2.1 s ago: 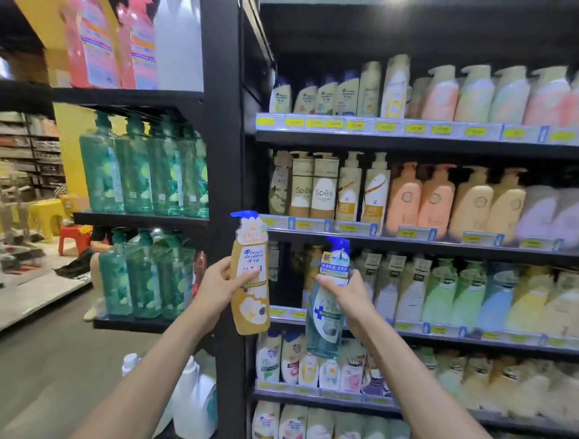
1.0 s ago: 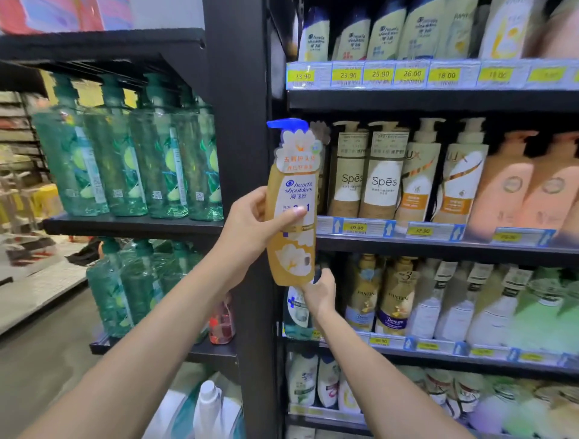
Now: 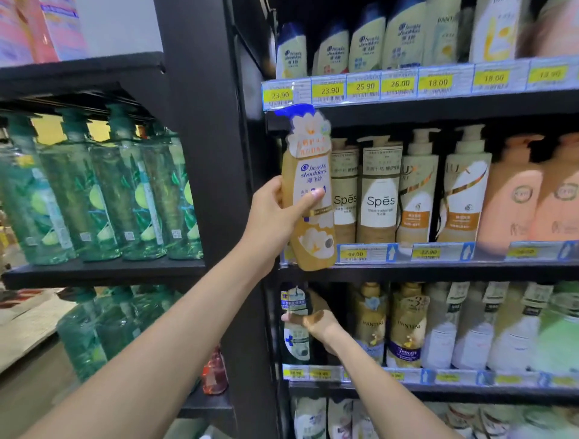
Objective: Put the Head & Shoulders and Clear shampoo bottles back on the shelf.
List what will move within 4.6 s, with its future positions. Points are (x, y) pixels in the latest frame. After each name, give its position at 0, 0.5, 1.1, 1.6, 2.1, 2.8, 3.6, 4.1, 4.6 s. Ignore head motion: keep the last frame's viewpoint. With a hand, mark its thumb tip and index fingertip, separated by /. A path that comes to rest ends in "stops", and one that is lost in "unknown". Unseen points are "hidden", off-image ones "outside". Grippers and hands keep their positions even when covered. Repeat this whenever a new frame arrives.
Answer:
amber Head & Shoulders pump bottle: (309, 193) (298, 194) (296, 185) (298, 182) (303, 186) (302, 192) (302, 192) (311, 190) (306, 194)
left hand: (319, 190)/(310, 180) (305, 184)/(284, 171) (303, 177)/(280, 150) (302, 176)/(278, 146) (300, 198)/(288, 158) (309, 205)/(272, 168) (305, 193)/(274, 179) (309, 192)/(285, 186) (315, 209)/(279, 188)
right hand: (280, 318)/(289, 306) (280, 329)/(287, 320) (307, 318)/(326, 291) (324, 202)/(330, 180) (298, 184)/(315, 163) (300, 182)/(317, 164) (302, 191)/(315, 171) (310, 188)/(328, 169) (315, 198)/(335, 171)

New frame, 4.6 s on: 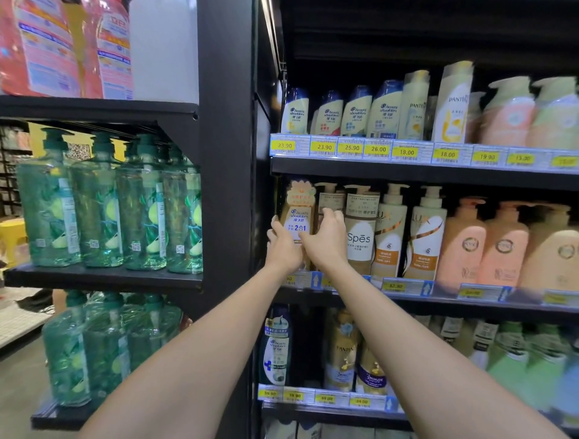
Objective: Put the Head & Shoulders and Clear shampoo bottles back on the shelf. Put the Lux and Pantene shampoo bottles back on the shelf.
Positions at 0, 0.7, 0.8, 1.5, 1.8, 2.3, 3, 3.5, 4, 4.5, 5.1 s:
left hand: (303, 239)/(274, 218) (319, 279)/(310, 254) (332, 302)/(319, 269) outside outside outside outside outside outside outside outside
right hand: (304, 230)/(323, 209) (370, 318)/(381, 269) (382, 338)/(393, 282) outside outside outside outside outside outside outside outside

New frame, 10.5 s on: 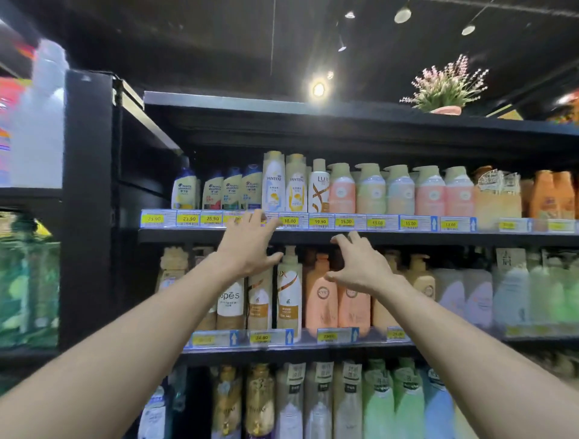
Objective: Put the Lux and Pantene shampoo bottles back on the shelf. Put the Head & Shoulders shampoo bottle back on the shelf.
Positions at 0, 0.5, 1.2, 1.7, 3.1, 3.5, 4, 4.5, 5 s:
Head & Shoulders bottle with blue label: hidden hidden outside outside outside outside (144, 331) (140, 196) (203, 168)
Head & Shoulders bottle with almond label: hidden hidden outside outside outside outside (250, 351) (241, 216) (258, 188)
left hand: (283, 251)/(278, 219) (327, 428)/(302, 368) outside outside outside outside (163, 317)/(164, 298) (159, 192)/(159, 184) (219, 164)/(214, 158)
right hand: (326, 274)/(334, 241) (355, 423)/(352, 358) outside outside outside outside (227, 365)/(249, 333) (226, 222)/(246, 211) (250, 194)/(263, 183)

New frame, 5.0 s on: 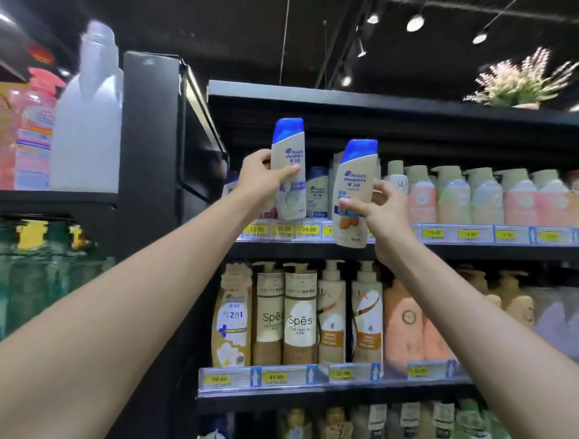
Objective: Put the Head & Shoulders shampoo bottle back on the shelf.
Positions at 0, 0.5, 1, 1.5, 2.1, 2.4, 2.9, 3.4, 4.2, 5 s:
Head & Shoulders bottle with blue label: (289, 168) (314, 189) (316, 191) (311, 196) (311, 196) (311, 196) (311, 196) (311, 196) hidden hidden
Head & Shoulders bottle with almond label: (355, 193) (350, 192) (348, 185) (287, 171) (288, 190) (294, 190) (293, 190) (288, 190) hidden hidden
left hand: (299, 166)/(288, 158) (326, 196)/(317, 192) (326, 196)/(312, 190) (294, 150)/(287, 146) (296, 184)/(280, 176) (302, 182)/(282, 175) (299, 191)/(286, 180) (287, 206)/(272, 172) outside unknown
right hand: (340, 201)/(358, 187) (335, 196)/(353, 183) (334, 189)/(347, 183) (277, 179)/(289, 165) (326, 185)/(330, 174) (328, 193)/(332, 181) (331, 199)/(334, 189) (354, 246)/(369, 213) outside unknown

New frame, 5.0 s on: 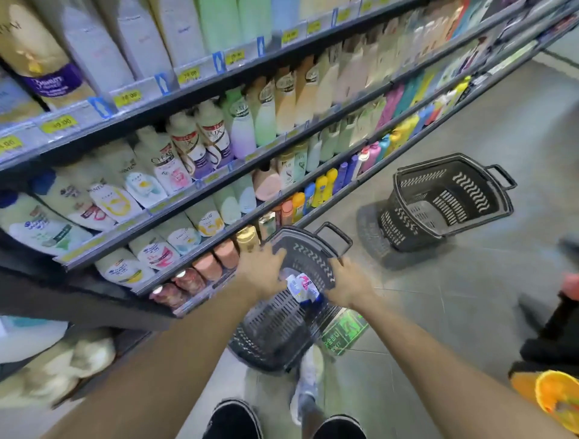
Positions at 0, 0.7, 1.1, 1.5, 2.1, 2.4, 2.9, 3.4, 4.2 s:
Head & Shoulders bottle with yellow label: (298, 290) (298, 290) (297, 290) (289, 292) (270, 291) (263, 275) (223, 211) outside hidden
Head & Shoulders bottle with pink label: (308, 288) (308, 288) (310, 291) (309, 295) (306, 295) (293, 277) (267, 200) outside hidden
left hand: (287, 279)/(278, 252) (287, 304)/(294, 285) (293, 301)/(296, 294) (286, 300)/(285, 290) (274, 291)/(272, 294) (269, 277)/(264, 271) (233, 216)/(223, 209) outside unknown
right hand: (322, 290)/(330, 264) (307, 290)/(303, 277) (301, 287)/(295, 276) (297, 285)/(294, 281) (300, 297)/(293, 293) (289, 278)/(288, 270) (261, 195)/(262, 187) outside unknown

